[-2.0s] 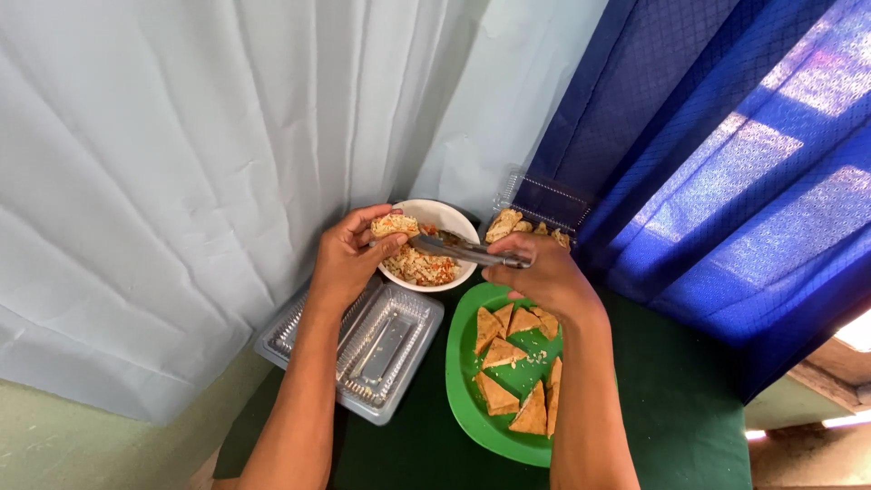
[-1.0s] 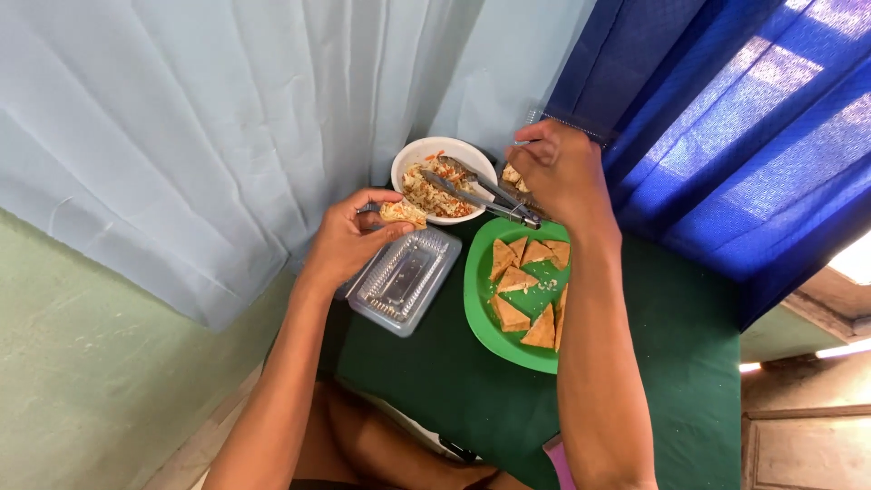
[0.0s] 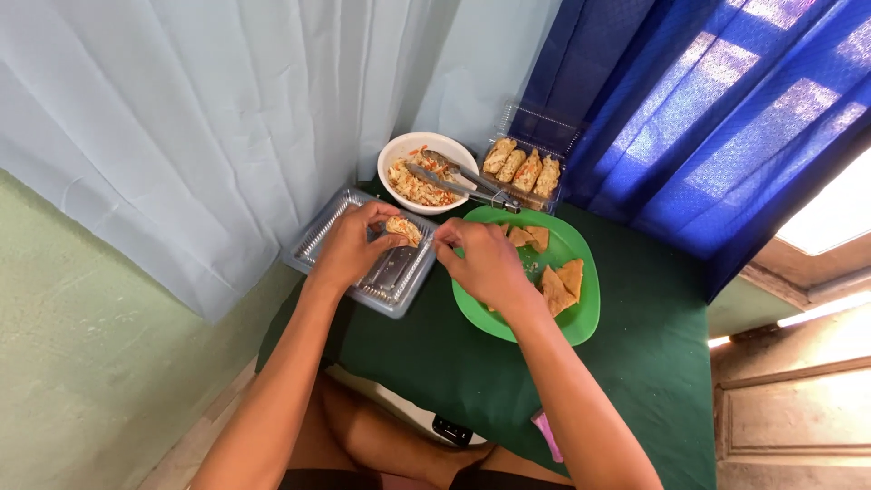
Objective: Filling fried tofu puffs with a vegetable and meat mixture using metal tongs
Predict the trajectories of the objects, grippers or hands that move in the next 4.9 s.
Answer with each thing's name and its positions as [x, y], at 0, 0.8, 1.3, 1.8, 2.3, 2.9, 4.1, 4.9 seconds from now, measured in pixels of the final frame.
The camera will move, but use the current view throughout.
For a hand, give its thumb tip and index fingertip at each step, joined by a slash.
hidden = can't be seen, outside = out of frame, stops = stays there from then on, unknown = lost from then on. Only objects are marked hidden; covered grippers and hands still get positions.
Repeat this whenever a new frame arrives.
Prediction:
left hand: [404, 243]/[400, 217] [400, 251]/[403, 212] [395, 256]/[397, 211] [407, 261]/[415, 263] [424, 196]/[419, 207] [374, 103]/[416, 132] [408, 139]/[422, 133] [400, 158]/[413, 143]
right hand: [438, 249]/[435, 243] [434, 265]/[433, 259] [439, 266]/[434, 260] [450, 260]/[450, 265] [467, 218]/[461, 223] [425, 163]/[430, 134] [450, 123]/[462, 154] [470, 136]/[459, 127]

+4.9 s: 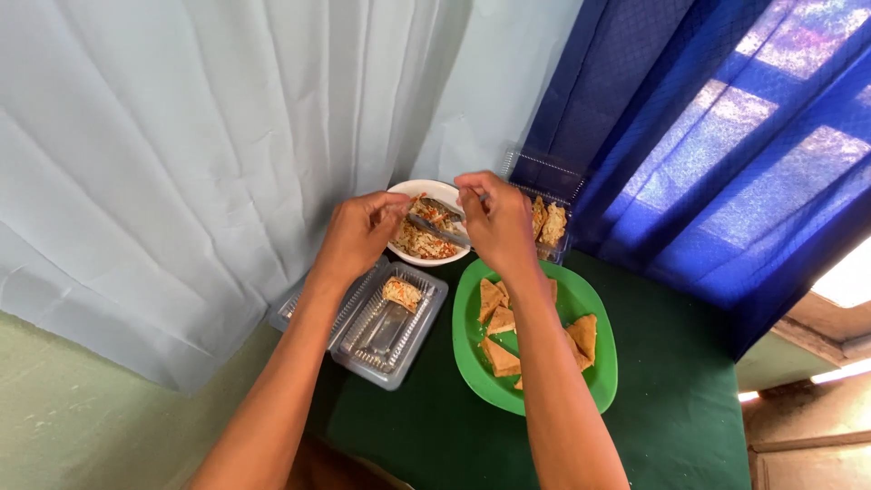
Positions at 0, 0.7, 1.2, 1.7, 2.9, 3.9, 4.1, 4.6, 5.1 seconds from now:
metal tongs: [446, 226] [446, 226] [446, 226] [446, 226] [458, 222] [479, 200] [466, 222] [489, 209] [476, 216]
left hand: [394, 215]/[408, 199] [392, 222]/[413, 199] [404, 225]/[412, 221] [380, 229]/[392, 231] [389, 221]/[381, 202] [386, 220]/[383, 209] stops
right hand: [467, 194]/[456, 184] [473, 209]/[459, 191] [455, 228]/[444, 206] [453, 249]/[438, 241] [470, 242]/[474, 225] [480, 200]/[498, 174] [463, 221]/[477, 191] [484, 200]/[498, 195] [477, 203]/[494, 204]

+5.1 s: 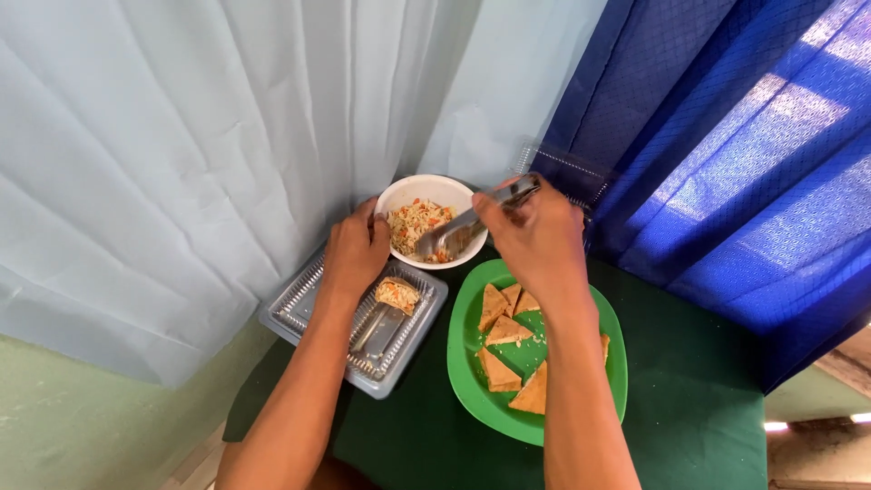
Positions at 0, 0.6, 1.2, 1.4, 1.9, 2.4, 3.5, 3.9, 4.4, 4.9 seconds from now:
metal tongs: [474, 218] [439, 208] [438, 199] [461, 199] [479, 214] [488, 229] [454, 225] [454, 225] [465, 228] [494, 209]
fried tofu puff: [491, 305] [491, 305] [491, 305] [491, 305] [491, 305] [491, 305] [482, 286] [447, 262] [403, 209] [403, 197]
left hand: [382, 215]/[381, 202] [381, 213]/[380, 200] [379, 211]/[383, 199] [379, 210]/[383, 198] [380, 210]/[382, 198] [390, 215]/[386, 201] [472, 312]/[463, 306] [452, 278]/[445, 239] [415, 225]/[403, 191] [412, 204]/[392, 174]
right hand: [477, 203]/[496, 204] [430, 213]/[444, 202] [437, 204]/[444, 192] [451, 200]/[460, 189] [477, 213]/[488, 199] [506, 256]/[510, 226] [532, 255]/[524, 231] [468, 260]/[454, 250] [478, 230]/[481, 214] [497, 219]/[518, 201]

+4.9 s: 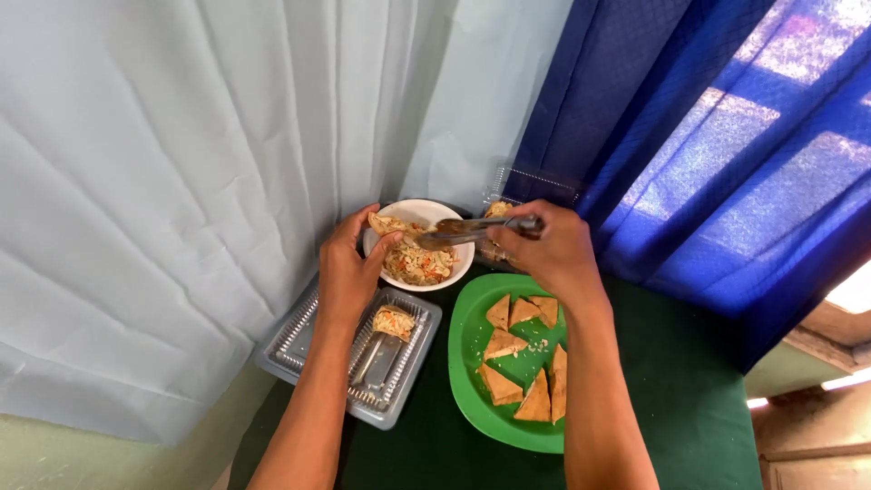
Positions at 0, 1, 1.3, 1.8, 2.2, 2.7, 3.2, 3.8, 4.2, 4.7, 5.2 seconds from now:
metal tongs: [479, 229] [465, 222] [459, 221] [473, 215] [463, 235] [451, 228] [466, 219] [463, 229] [438, 236] [458, 237] [455, 227]
fried tofu puff: [392, 226] [377, 230] [378, 230] [377, 230] [377, 231] [381, 232] [381, 232] [376, 231] stops
left hand: [401, 232]/[379, 205] [387, 237]/[352, 212] [390, 237]/[355, 214] [391, 234]/[353, 214] [391, 237]/[354, 218] [390, 237]/[355, 219] [393, 238]/[358, 219] [387, 235]/[354, 216] stops
right hand: [484, 239]/[501, 219] [460, 213]/[482, 207] [462, 214]/[478, 207] [462, 210]/[483, 202] [458, 227]/[481, 220] [446, 226]/[464, 219] [463, 213]/[482, 204] [463, 217]/[482, 215] [432, 231]/[451, 226] [453, 224]/[475, 223] [454, 226]/[465, 215]

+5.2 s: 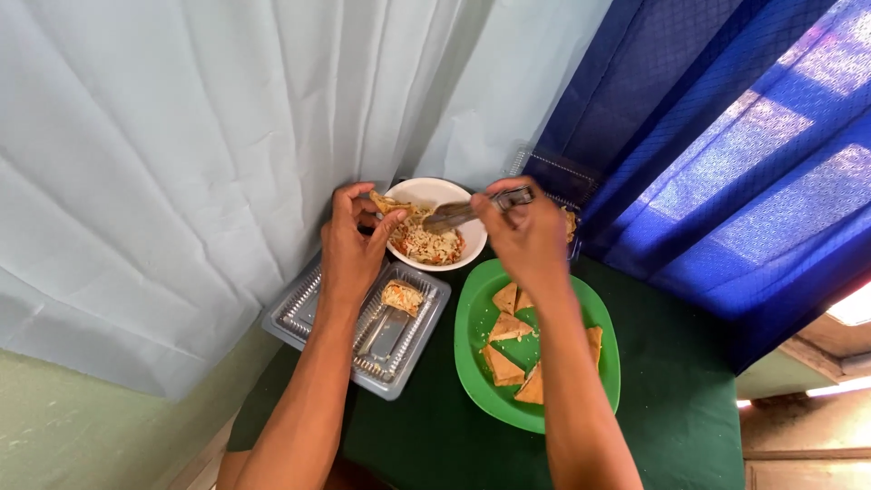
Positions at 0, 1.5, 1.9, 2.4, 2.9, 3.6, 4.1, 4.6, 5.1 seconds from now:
metal tongs: [475, 208] [466, 219] [519, 194] [509, 197] [528, 197] [520, 202] [475, 211] [523, 193] [517, 193]
fried tofu puff: [391, 206] [392, 209] [398, 203] [395, 202] [400, 203] [402, 206] [399, 204] [409, 211] [411, 212]
left hand: [403, 210]/[371, 190] [403, 215]/[382, 189] [393, 215]/[386, 183] [399, 215]/[379, 183] [401, 215]/[377, 182] [401, 218]/[383, 182] [397, 216]/[380, 183] [407, 228]/[399, 188] [408, 231]/[401, 190]
right hand: [476, 207]/[487, 197] [462, 219]/[475, 210] [528, 186]/[541, 181] [515, 188]/[527, 183] [536, 185]/[548, 183] [524, 190]/[539, 186] [475, 205]/[489, 201] [547, 179]/[552, 176] [532, 181]/[541, 174]

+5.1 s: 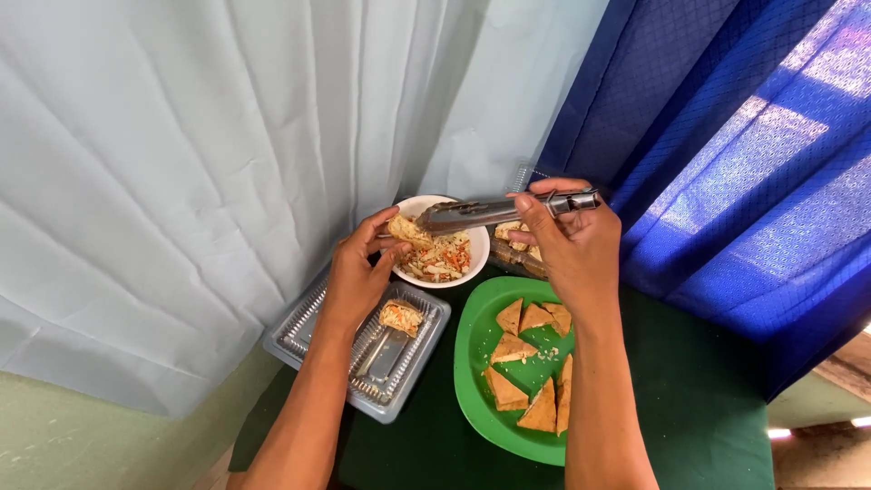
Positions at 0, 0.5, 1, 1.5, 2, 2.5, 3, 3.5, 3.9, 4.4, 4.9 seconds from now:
metal tongs: [506, 210] [493, 215] [507, 201] [483, 206] [491, 210] [491, 210] [483, 213] [471, 219] [502, 215] [453, 228] [472, 236]
fried tofu puff: [407, 230] [395, 225] [395, 227] [398, 227] [398, 228] [400, 230] [400, 231] [399, 233] [390, 224] stops
left hand: [405, 249]/[396, 209] [394, 239]/[379, 206] [396, 244]/[384, 207] [397, 244]/[382, 209] [400, 245]/[386, 208] [400, 247]/[386, 209] [399, 248]/[386, 208] [399, 249]/[387, 213] [391, 241]/[371, 202] stops
right hand: [520, 197]/[531, 190] [492, 215]/[508, 204] [517, 194]/[529, 186] [491, 202]/[507, 192] [506, 196]/[517, 190] [507, 197]/[518, 190] [494, 203]/[506, 195] [476, 214]/[491, 201] [507, 204]/[530, 198] [450, 223]/[464, 216] [481, 216]/[494, 235]

